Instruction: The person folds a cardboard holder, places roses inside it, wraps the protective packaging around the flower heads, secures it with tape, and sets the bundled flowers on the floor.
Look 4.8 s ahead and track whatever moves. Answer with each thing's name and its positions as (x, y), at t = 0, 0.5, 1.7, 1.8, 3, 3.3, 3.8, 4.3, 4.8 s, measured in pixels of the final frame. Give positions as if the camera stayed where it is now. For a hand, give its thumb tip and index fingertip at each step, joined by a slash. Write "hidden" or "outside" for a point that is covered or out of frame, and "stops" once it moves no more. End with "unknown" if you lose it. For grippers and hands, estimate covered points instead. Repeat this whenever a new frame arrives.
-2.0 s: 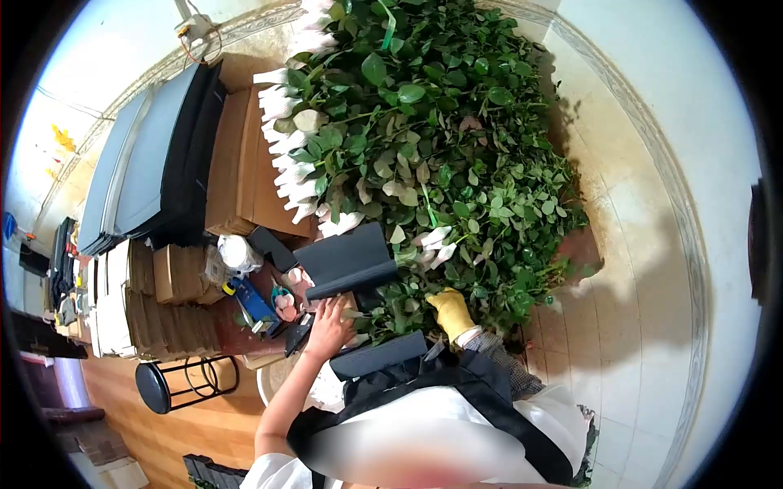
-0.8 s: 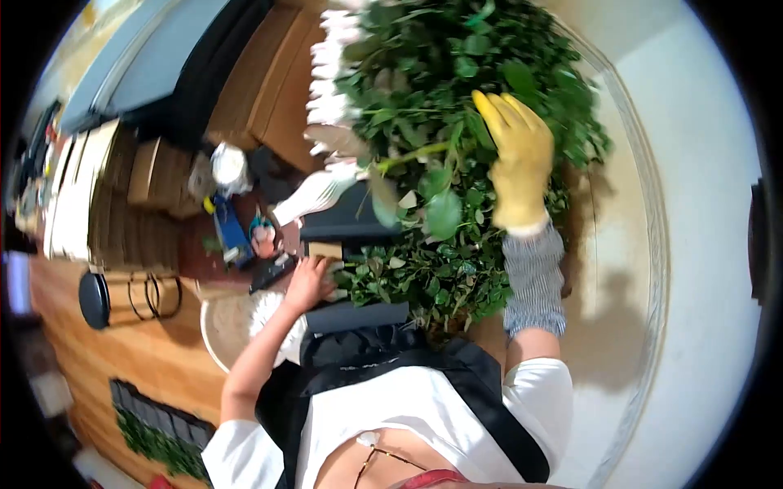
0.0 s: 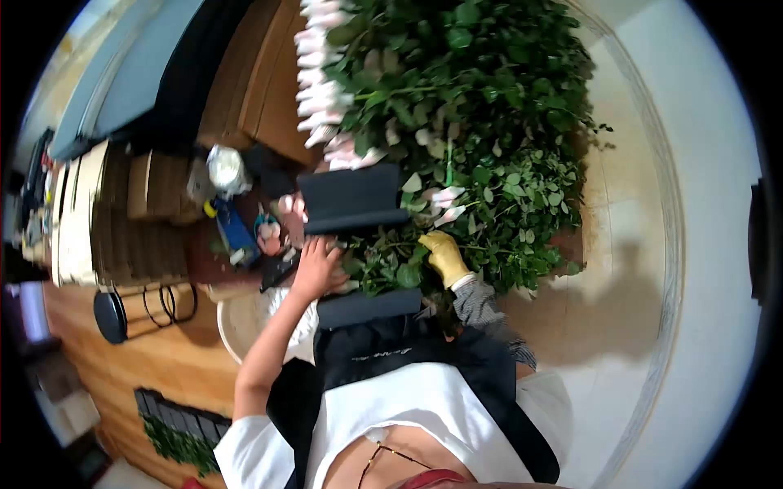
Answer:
long-stemmed pink rose: hidden (434, 87) (470, 3) outside hidden hidden hidden hidden hidden
long-stemmed pink rose: hidden hidden hidden hidden (498, 115) (398, 232) (395, 247) (347, 239) (347, 239)
white mesh bud sleeve: hidden hidden hidden hidden hidden hidden hidden (330, 274) (305, 269)
white mesh bud sleeve: hidden hidden hidden hidden (411, 111) (314, 241) (331, 239) (317, 238) (317, 238)
left hand: (343, 277)/(338, 250) (344, 276)/(335, 254) (344, 276)/(336, 254) (345, 276)/(335, 254) (346, 274)/(337, 249) (346, 278)/(338, 252) (345, 276)/(336, 256) (297, 273)/(301, 270) (285, 280)/(285, 286)
right hand: (428, 249)/(420, 241) (455, 94)/(457, 80) (527, 22)/(539, 1) outside (563, 144)/(561, 123) (470, 243)/(471, 235) (433, 242)/(433, 231) (396, 260)/(383, 235) (363, 282)/(368, 279)

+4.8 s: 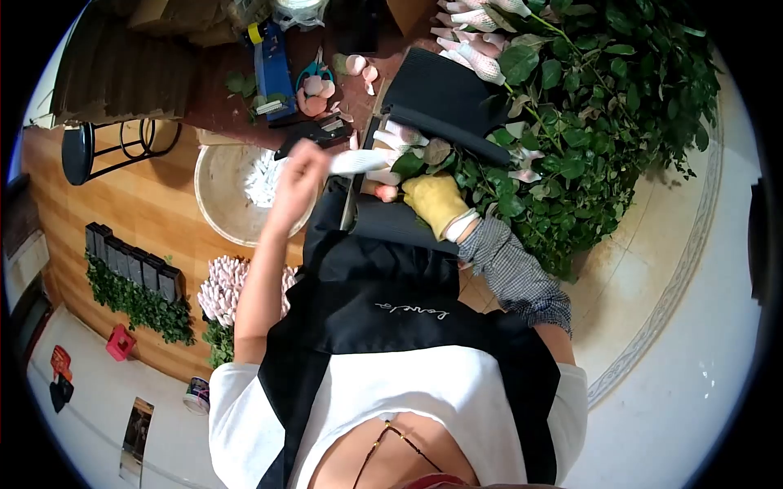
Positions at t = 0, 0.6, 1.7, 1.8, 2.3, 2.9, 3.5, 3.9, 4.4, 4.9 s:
white mesh bud sleeve: (384, 176) (341, 164) hidden hidden hidden hidden hidden hidden hidden hidden
white mesh bud sleeve: (391, 141) (391, 141) (361, 140) (347, 156) hidden hidden hidden hidden hidden hidden
white mesh bud sleeve: (405, 132) (405, 132) (405, 132) (405, 132) (280, 176) hidden hidden hidden hidden hidden
left hand: (327, 163)/(323, 169) (326, 154)/(324, 158) (344, 146)/(345, 150) (326, 146)/(329, 147) (278, 182)/(273, 186) (370, 155)/(369, 152) (365, 161)/(371, 153) (364, 163)/(371, 156) (386, 199)/(389, 181) (386, 170)/(385, 161)
right hand: (409, 197)/(414, 195) (416, 185)/(423, 180) (431, 158)/(437, 167) (427, 154)/(439, 165) (431, 151)/(441, 164) (431, 168)/(438, 166) (404, 181)/(413, 176) (394, 196)/(408, 180) (411, 161)/(420, 160) (414, 164)/(418, 158)

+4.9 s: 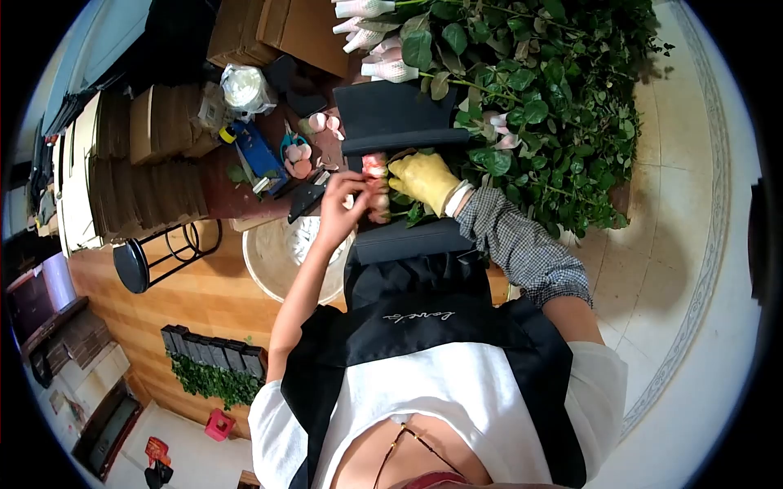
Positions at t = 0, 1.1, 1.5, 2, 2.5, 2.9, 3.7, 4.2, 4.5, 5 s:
black corrugated wrapping sheet: (401, 142) (401, 142) (402, 140) (411, 207) (414, 210) (416, 208) (414, 210) (417, 209) (415, 217) (409, 220)
small brown cardboard strip: hidden hidden hidden hidden hidden hidden (146, 113) (145, 123) (379, 191) (388, 178)
left hand: (370, 195)/(366, 189) (373, 193)/(370, 185) (353, 111)/(339, 108) (381, 328)/(388, 291) outside outside (152, 110)/(123, 112) (148, 133)/(142, 132) (371, 184)/(361, 187) (391, 231)/(407, 226)
right hand: (394, 180)/(398, 174) (386, 189)/(371, 163) (465, 87)/(468, 67) (442, 185)/(411, 163) (401, 207)/(383, 168) (401, 210)/(382, 169) (400, 210)/(382, 170) (402, 209)/(384, 170) (407, 206)/(395, 182) (397, 217)/(384, 171)

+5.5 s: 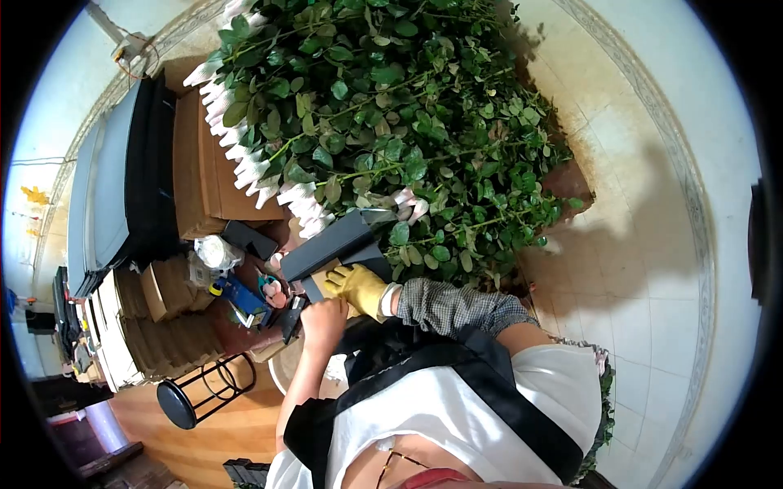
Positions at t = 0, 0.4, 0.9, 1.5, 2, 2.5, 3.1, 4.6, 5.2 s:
long-stemmed pink rose: hidden hidden (418, 268) (402, 280) stops
long-stemmed pink rose: (336, 116) (336, 116) (336, 116) (336, 116) (307, 217) (411, 273) (405, 268) stops
left hand: (344, 300)/(335, 313) (355, 306)/(347, 303) (335, 298)/(338, 290) (346, 315)/(343, 302) (348, 315)/(346, 304) (346, 314)/(340, 292) stops
right hand: (345, 301)/(329, 282) (371, 191)/(377, 143) (431, 260)/(418, 256) (364, 144)/(352, 119) (332, 192)/(337, 188) (428, 272)/(424, 266) (361, 138)/(355, 125) (384, 170)/(379, 149) (379, 102)/(375, 84)

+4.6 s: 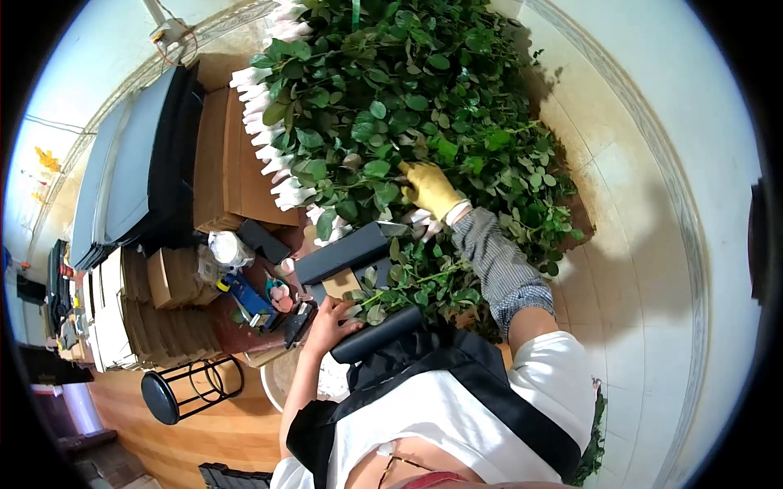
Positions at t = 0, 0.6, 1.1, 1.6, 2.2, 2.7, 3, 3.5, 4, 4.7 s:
long-stemmed pink rose: hidden (343, 63) (347, 76) (351, 57) (411, 45) (382, 22) (349, 45) (309, 30) (409, 260) (406, 269)
right hand: (405, 187)/(402, 168) (409, 124)/(406, 107) (385, 96)/(380, 82) (396, 28)/(386, 19) outside outside (387, 46)/(379, 39) (360, 27)/(338, 17) (433, 270)/(429, 268) (431, 213)/(418, 199)

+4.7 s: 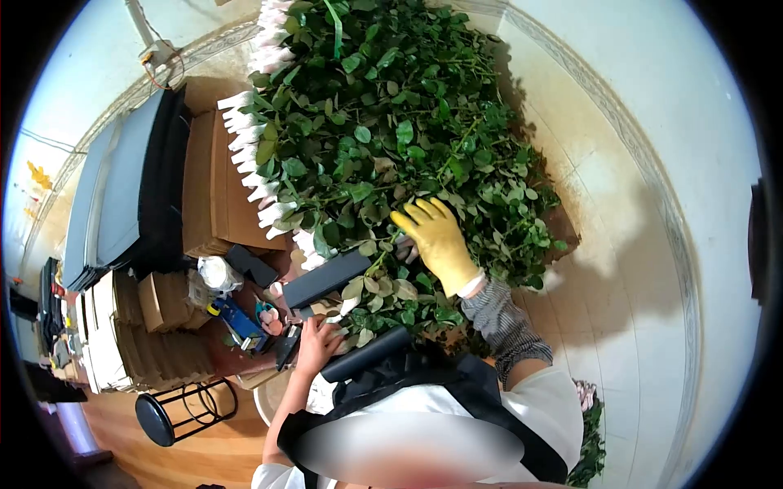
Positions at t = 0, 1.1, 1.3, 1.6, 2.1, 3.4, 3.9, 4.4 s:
long-stemmed pink rose: hidden hidden hidden (350, 127) (371, 115) (404, 282) stops
right hand: (413, 235)/(399, 222) (366, 42)/(368, 28) (392, 89)/(390, 81) (393, 138)/(392, 127) (424, 117)/(421, 110) (477, 258)/(473, 249) (473, 165)/(475, 143) (407, 98)/(404, 93)

